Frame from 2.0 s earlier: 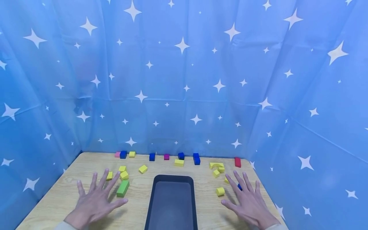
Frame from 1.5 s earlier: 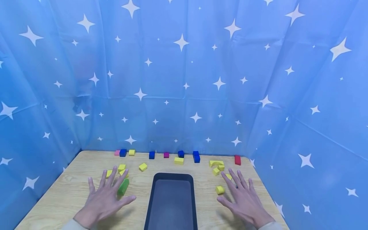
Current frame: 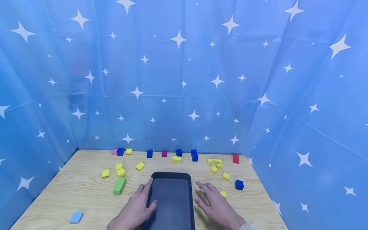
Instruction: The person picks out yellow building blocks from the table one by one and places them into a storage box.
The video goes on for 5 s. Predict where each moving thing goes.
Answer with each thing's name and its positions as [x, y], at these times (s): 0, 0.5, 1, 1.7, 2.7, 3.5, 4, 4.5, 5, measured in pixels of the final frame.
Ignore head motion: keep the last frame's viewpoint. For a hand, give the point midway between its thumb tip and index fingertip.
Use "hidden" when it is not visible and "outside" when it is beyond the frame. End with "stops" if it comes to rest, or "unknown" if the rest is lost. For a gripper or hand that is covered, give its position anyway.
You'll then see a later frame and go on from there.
dark gray storage tray: [170, 202] [170, 202] [171, 199] [172, 195] stops
yellow cylinder block: [223, 194] [223, 194] [223, 194] [223, 194] [223, 194] [223, 194] [223, 194] [219, 189] [215, 187]
left hand: [159, 191] [154, 193] [156, 190] [157, 184] stops
right hand: [199, 191] [193, 190] [194, 186] [194, 182] [196, 178] [213, 182] [219, 189] [219, 191] [217, 188]

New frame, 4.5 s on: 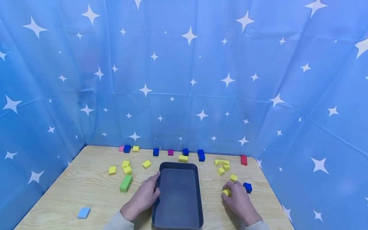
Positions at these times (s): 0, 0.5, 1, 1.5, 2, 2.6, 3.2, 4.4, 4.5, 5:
yellow cylinder block: [227, 192] [223, 190] [213, 182] [196, 184] [187, 195] [191, 197] [195, 200] stops
right hand: [227, 193] [224, 190] [214, 184] [197, 187] [188, 200] [186, 199] [189, 191] [210, 172] [213, 172] [225, 174]

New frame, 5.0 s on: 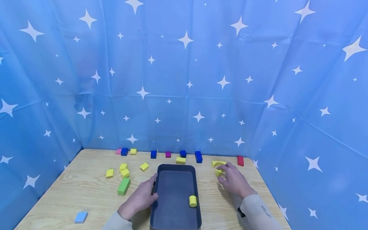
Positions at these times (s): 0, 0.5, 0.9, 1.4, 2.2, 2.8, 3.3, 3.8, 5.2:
flat yellow square block: [231, 179] [231, 179] [230, 178] [229, 177] [229, 177] [225, 173] [217, 171] [203, 171] [169, 187]
right hand: [222, 175] [227, 177] [229, 177] [231, 179] [230, 178] [225, 175] [217, 173] [205, 174] [171, 190]

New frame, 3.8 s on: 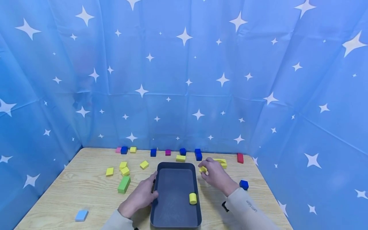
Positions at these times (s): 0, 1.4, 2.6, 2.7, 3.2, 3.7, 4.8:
flat yellow square block: [203, 169] [169, 185] [168, 191] stops
right hand: [205, 172] [171, 188] [169, 189] [170, 188] [174, 181] [182, 174] [207, 167]

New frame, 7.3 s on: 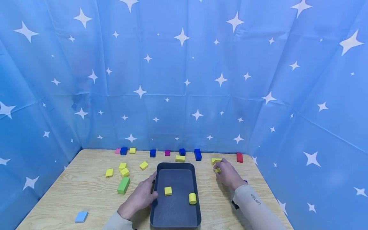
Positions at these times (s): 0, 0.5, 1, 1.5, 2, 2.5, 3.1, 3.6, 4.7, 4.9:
small yellow cube block: [218, 170] [218, 170] [217, 170] [216, 170] [214, 169] [210, 169] [205, 169] [199, 170] [189, 178] [188, 179]
right hand: [220, 172] [220, 172] [219, 173] [218, 172] [216, 171] [213, 170] [206, 171] [202, 172] [191, 179] [190, 182]

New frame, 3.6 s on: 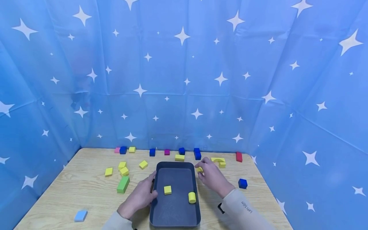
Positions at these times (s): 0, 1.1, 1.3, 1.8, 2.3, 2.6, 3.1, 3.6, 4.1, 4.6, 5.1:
small yellow cube block: [199, 169] [189, 177] [187, 178] [184, 182] stops
right hand: [201, 172] [191, 178] [189, 181] [186, 185] [186, 185] [186, 183] [188, 181] [193, 175] [200, 170] [209, 168] [216, 166]

